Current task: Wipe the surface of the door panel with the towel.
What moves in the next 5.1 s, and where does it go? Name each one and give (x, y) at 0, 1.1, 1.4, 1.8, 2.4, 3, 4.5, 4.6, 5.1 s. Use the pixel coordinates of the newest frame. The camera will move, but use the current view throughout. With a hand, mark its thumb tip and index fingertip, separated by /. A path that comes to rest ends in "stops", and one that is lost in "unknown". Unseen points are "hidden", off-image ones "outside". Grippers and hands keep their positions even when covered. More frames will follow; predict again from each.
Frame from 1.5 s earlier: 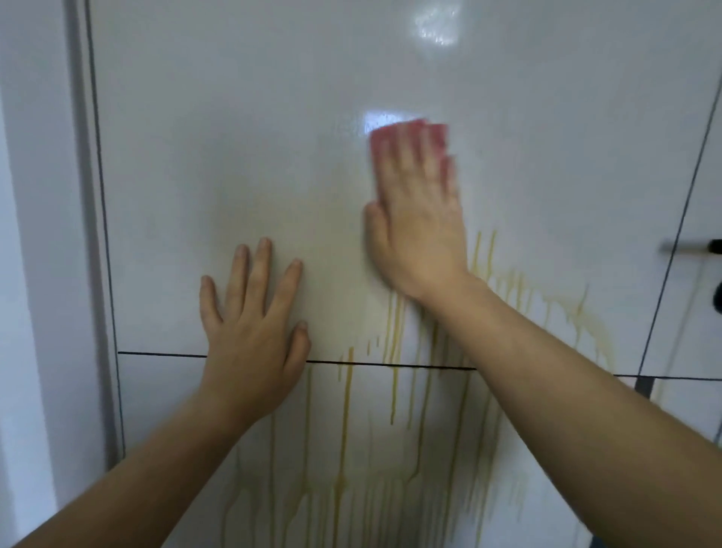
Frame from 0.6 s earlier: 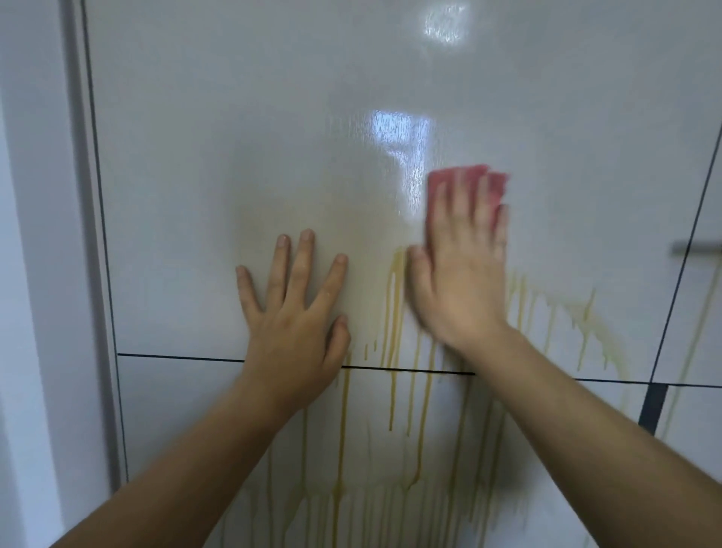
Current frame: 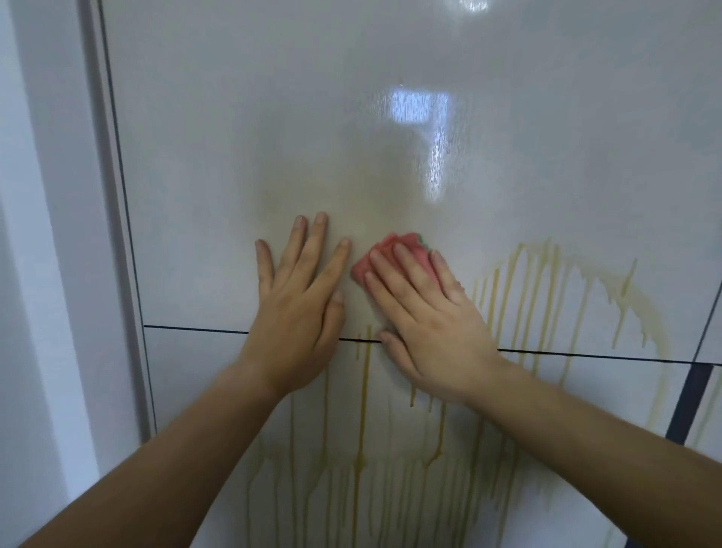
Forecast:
pink towel: (397, 263) (532, 244) (636, 253) (687, 300) outside (710, 353) (694, 391) (614, 405) (594, 360)
left hand: (334, 286)/(342, 236) (426, 291)/(424, 231) (447, 296)/(436, 231) (512, 318)/(520, 255) (563, 323)/(576, 258) (569, 324)/(581, 257) (556, 398)/(572, 342) (527, 398)/(534, 339) (488, 404)/(496, 342)
right hand: (384, 324)/(371, 266) (488, 297)/(508, 237) (573, 283)/(623, 235) (624, 326)/(682, 283) (707, 291)/outside (641, 374)/(697, 335) (624, 405)/(681, 375) (561, 433)/(597, 389) (551, 395)/(580, 348)

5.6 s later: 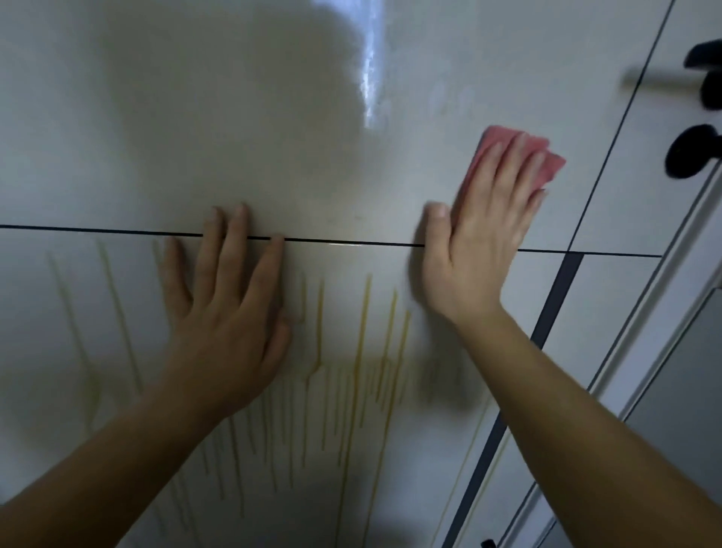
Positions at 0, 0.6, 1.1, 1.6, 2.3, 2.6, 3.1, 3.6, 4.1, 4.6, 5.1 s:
pink towel: (509, 166) (292, 236) (243, 252) (345, 285) (332, 355) (298, 346) (221, 325) (65, 251) outside (25, 281) outside
left hand: (282, 301)/(263, 232) (219, 310)/(204, 248) (173, 331)/(151, 261) (208, 365)/(175, 295) (244, 420)/(214, 354) (221, 418)/(181, 362) (183, 411)/(127, 374) (146, 428)/(79, 394) (68, 442)/outside (40, 467)/outside (42, 462)/outside
right hand: (445, 198)/(503, 146) (264, 300)/(262, 233) (236, 311)/(204, 254) (341, 341)/(319, 291) (330, 399)/(306, 357) (300, 394)/(272, 350) (238, 373)/(193, 332) (96, 322)/(34, 259) (18, 391)/outside (67, 351)/(6, 293) (25, 379)/outside

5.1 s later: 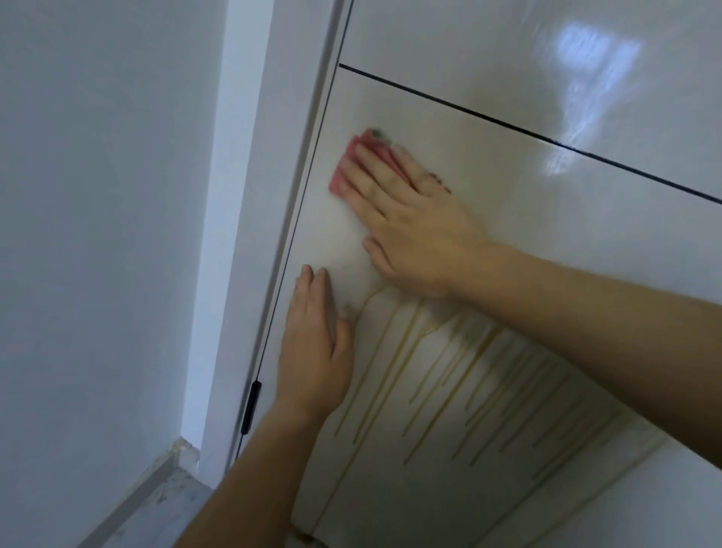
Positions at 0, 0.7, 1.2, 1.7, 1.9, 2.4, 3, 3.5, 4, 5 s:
pink towel: (373, 167) (367, 175) (347, 253) (323, 304) (330, 323) (381, 311) (343, 426) (295, 437) (273, 470) (297, 416)
left hand: (346, 308)/(322, 265) (396, 186)/(361, 139) (379, 272)/(342, 228) (349, 312)/(310, 276) (360, 330)/(321, 293) (409, 337)/(387, 290) (366, 420)/(321, 406) (295, 422)/(271, 431) (269, 463)/(265, 468) (323, 419)/(285, 395)
right hand: (370, 237)/(350, 175) (472, 307)/(457, 254) (443, 345)/(436, 286) (407, 369)/(396, 317) (434, 367)/(427, 313) (455, 373)/(455, 320) (390, 421)/(375, 378) (378, 435)/(357, 393) (355, 452)/(336, 413) (391, 459)/(373, 418)

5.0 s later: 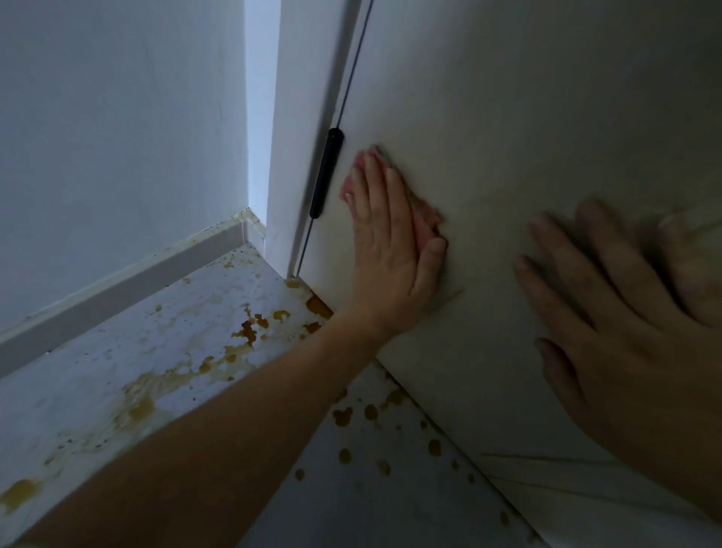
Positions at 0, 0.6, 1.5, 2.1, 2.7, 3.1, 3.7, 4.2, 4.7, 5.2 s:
pink towel: (391, 202) (418, 326) (468, 232) outside hidden hidden hidden hidden outside outside
left hand: (433, 218)/(380, 166) (437, 311)/(384, 298) (511, 229)/(424, 203) outside unknown
right hand: (552, 312)/(538, 234) (559, 331)/(556, 250) (665, 347)/(656, 261) outside unknown

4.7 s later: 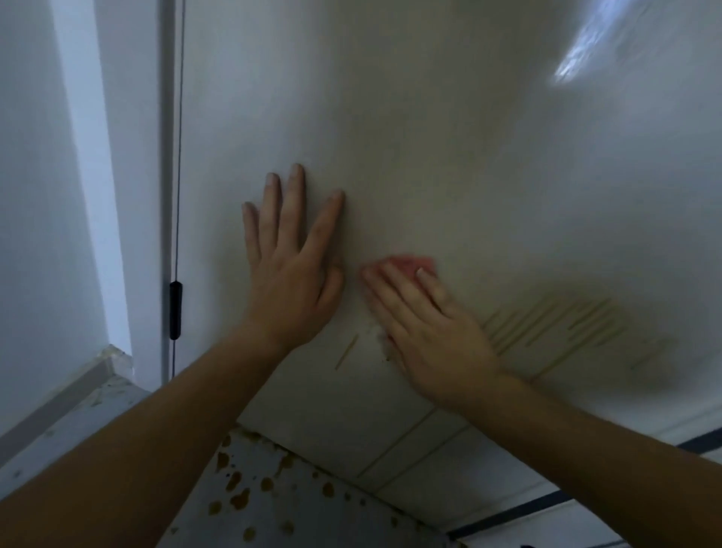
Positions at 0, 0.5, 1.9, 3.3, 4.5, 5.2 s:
pink towel: (402, 279) (369, 300) (454, 288) (568, 266) outside (596, 502)
left hand: (334, 256)/(327, 188) (315, 260)/(312, 207) (308, 268)/(296, 200) (411, 266)/(442, 202) (647, 378)/(706, 343) (619, 436)/outside
right hand: (389, 321)/(373, 269) (358, 344)/(340, 293) (414, 317)/(436, 264) (489, 288)/(568, 236) outside (570, 492)/(616, 506)

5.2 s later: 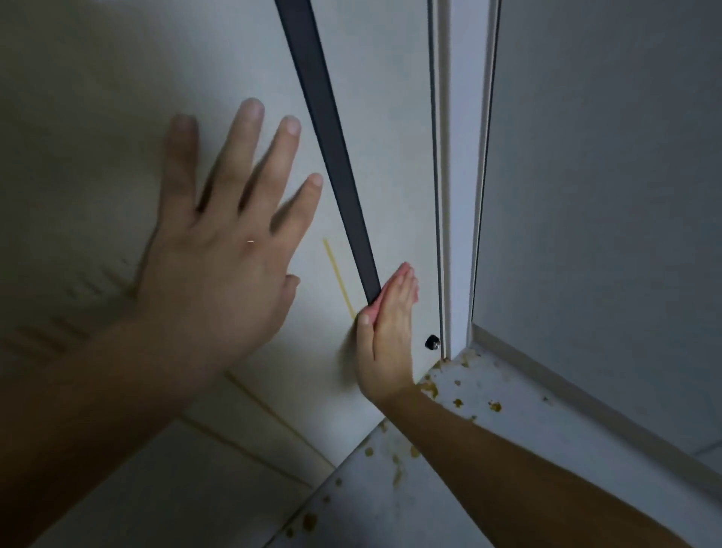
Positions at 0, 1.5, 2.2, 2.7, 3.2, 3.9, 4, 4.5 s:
pink towel: (391, 292) (392, 396) (380, 354) (359, 168) (260, 158) (100, 107) (61, 159) (247, 221)
left hand: (298, 271)/(313, 163) (322, 351)/(338, 284) (241, 369)/(261, 282) (114, 315)/(108, 196) (62, 298)/(67, 169) outside outside outside
right hand: (373, 312)/(402, 274) (387, 385)/(410, 378) (340, 367)/(381, 329) (298, 207)/(352, 155) (215, 238)/(235, 142) (54, 221)/(62, 98) (43, 266)/(26, 141) (197, 286)/(230, 201)

